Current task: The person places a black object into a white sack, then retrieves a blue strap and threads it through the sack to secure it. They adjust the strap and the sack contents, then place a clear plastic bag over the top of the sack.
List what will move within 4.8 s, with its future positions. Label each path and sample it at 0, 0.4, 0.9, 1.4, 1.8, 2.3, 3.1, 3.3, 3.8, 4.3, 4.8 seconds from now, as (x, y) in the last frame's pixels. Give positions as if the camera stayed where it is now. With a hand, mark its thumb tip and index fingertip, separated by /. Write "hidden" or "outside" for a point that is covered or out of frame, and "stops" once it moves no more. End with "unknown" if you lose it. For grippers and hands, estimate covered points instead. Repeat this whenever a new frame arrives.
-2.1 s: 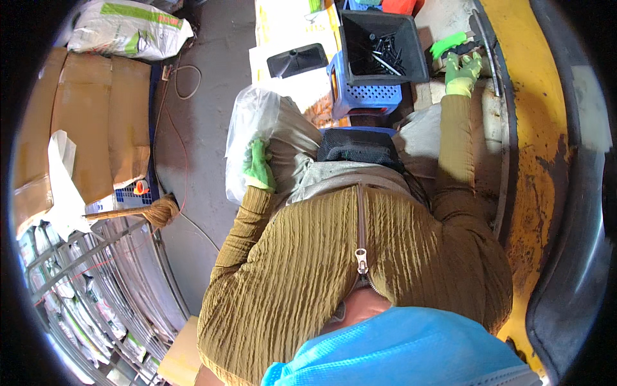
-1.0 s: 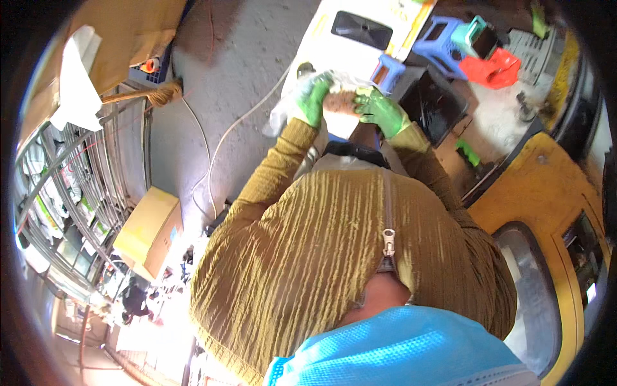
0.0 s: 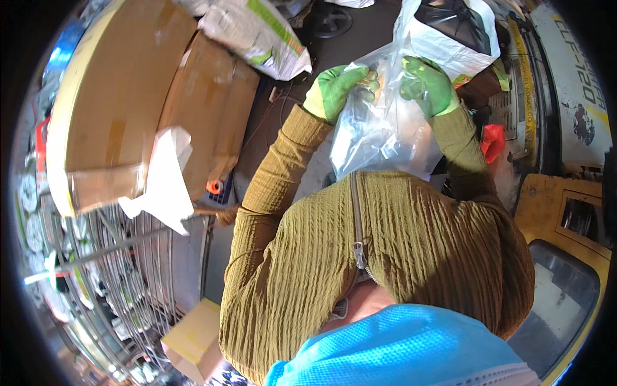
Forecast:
clear plastic bag: (384, 125) (419, 28) (463, 13) (498, 14) (499, 24) (459, 21) (454, 22) (457, 19) (454, 28) (447, 36) (446, 29)
white woven sack of black parts: (448, 43) (448, 43) (448, 43) (448, 43) (448, 43) (448, 43) (445, 52) (445, 49) (437, 52) (426, 56) (430, 50)
left hand: (363, 73)/(372, 77) outside outside outside outside outside (440, 4)/(450, 1) (443, 3)/outside (429, 14)/outside unknown
right hand: (409, 65)/(400, 65) (478, 19)/(468, 7) (530, 53)/(528, 43) (536, 67)/(539, 64) (496, 63)/(505, 56) (440, 51)/(441, 51) (436, 51)/(440, 47) (436, 44)/(437, 40) (485, 42)/(491, 51) (486, 49)/(493, 54) (474, 11)/(480, 11)

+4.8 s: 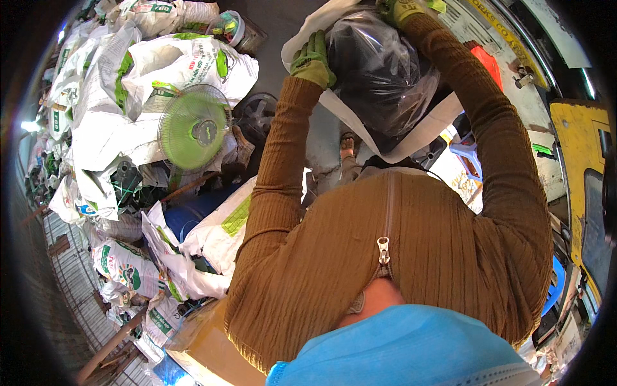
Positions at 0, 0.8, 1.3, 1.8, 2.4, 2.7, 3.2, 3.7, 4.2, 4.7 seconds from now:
clear plastic bag: (376, 68) (383, 63) (383, 68) (384, 66) (390, 70) stops
white woven sack of black parts: (374, 82) (376, 85) (371, 81) (369, 79) (369, 80) (370, 70) stops
right hand: (364, 4)/outside (430, 124)/(426, 112) (429, 130)/(429, 123) (427, 135)/(429, 127) (450, 124)/(448, 114) (481, 160)/(472, 151) (417, 201)/(428, 190) (491, 245)/(489, 242) (507, 247)/(509, 248) (498, 246)/(496, 238)

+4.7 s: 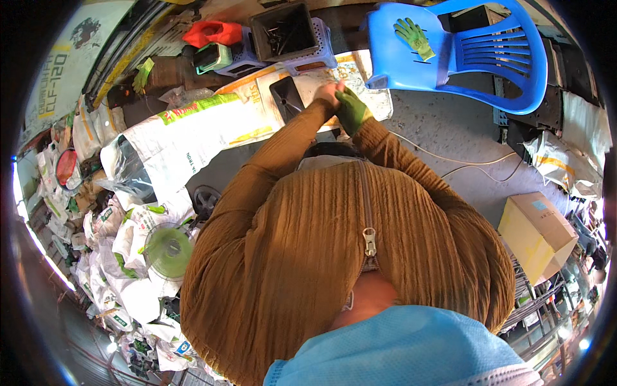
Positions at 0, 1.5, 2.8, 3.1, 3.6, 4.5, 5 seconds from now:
black and green knife: hidden outside (205, 247) (202, 272) (203, 322) (169, 331) hidden
blue plastic strap: hidden hidden hidden hidden (241, 367) (188, 350) (237, 250)
left hand: (346, 83)/(342, 93) (278, 192)/(282, 191) (280, 251)/(281, 250) (270, 256)/(273, 255) (236, 328)/(236, 333) (216, 345)/(217, 346) unknown
right hand: (341, 92)/(334, 90) outside (205, 256)/(207, 253) (207, 276)/(207, 275) (205, 332)/(207, 330) (173, 330)/(174, 329) (189, 202)/(189, 199)

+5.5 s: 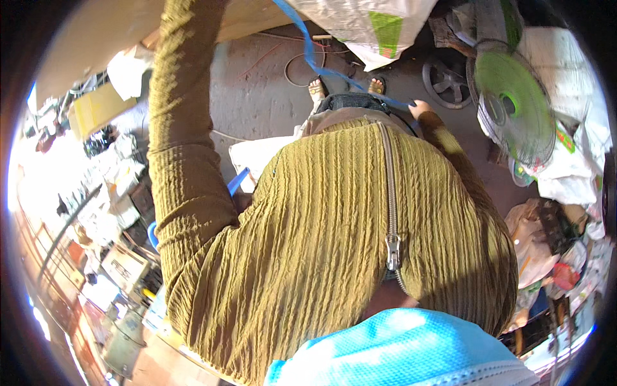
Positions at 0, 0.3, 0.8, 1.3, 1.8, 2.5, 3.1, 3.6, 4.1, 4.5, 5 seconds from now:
black and green knife: hidden hidden (200, 12) (240, 63) outside hidden (28, 227) hidden (176, 89) (192, 111) (170, 188)
blue plastic strap: (323, 69) (263, 94) (151, 52) (188, 138) (112, 41) (104, 73) hidden (90, 189) (121, 144) (186, 220) (173, 210)
right hand: (407, 106)/(411, 105) (371, 70)/(363, 50) outside (229, 82)/(224, 65) outside unknown

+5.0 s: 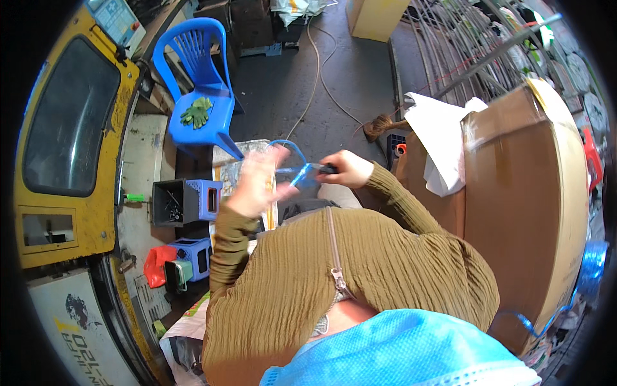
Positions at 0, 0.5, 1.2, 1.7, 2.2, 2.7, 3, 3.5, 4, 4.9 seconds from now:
black and green knife: (326, 169) (309, 75) (208, 78) hidden hidden hidden (91, 118) (61, 118) (58, 119) (53, 119)
blue plastic strap: (301, 174) (254, 114) (158, 191) (259, 257) (168, 196) (88, 114) (86, 139) (81, 165) (79, 178) (80, 185)
yellow sliding machine door: (72, 125) (72, 125) (72, 125) (76, 137) (59, 134) (47, 141) (44, 189) (46, 262) (43, 268) (38, 261)
left hand: (288, 193)/(280, 154) (185, 173)/(189, 174) (266, 287)/(266, 281) (272, 271)/(274, 266) (156, 220)/(160, 218) (68, 119)/(70, 114) (59, 151)/(66, 142) (59, 219)/(65, 215) (61, 226)/(68, 223) (61, 225)/(68, 222)
right hand: (322, 183)/(319, 175) (307, 83)/(306, 85) (206, 83)/(207, 86) (118, 33)/(119, 36) (118, 36)/(121, 42) (87, 94)/(88, 97) (86, 117)/(86, 121) (59, 126)/(60, 127) (46, 140)/(45, 137) (50, 127)/(51, 119)

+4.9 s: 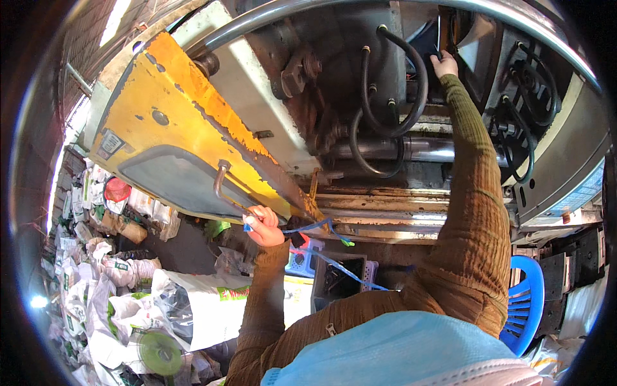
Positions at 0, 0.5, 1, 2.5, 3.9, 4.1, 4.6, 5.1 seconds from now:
black and green knife: (441, 56) hidden hidden hidden (302, 373) (280, 375) (217, 361) (241, 341)
blue plastic strap: (318, 236) (327, 256) (377, 263) (545, 225) outside outside (217, 374) (196, 333)
yellow sliding machine door: (183, 159) (186, 166) (202, 166) (401, 159) (411, 196) stops
black molded plastic part: (424, 58) (484, 262) (459, 307) stops
left hand: (245, 216)/(261, 215) (229, 204)/(247, 202) (276, 201)/(295, 207) (564, 226)/(565, 219) outside outside (213, 378)/(220, 377) (189, 350)/(189, 350)
right hand: (429, 54)/(440, 50) (517, 229)/(513, 229) (463, 311)/(465, 314) (440, 358)/(439, 355) (295, 378)/(299, 376) (272, 379)/(277, 376) (217, 369)/(221, 368) (226, 327)/(234, 324)

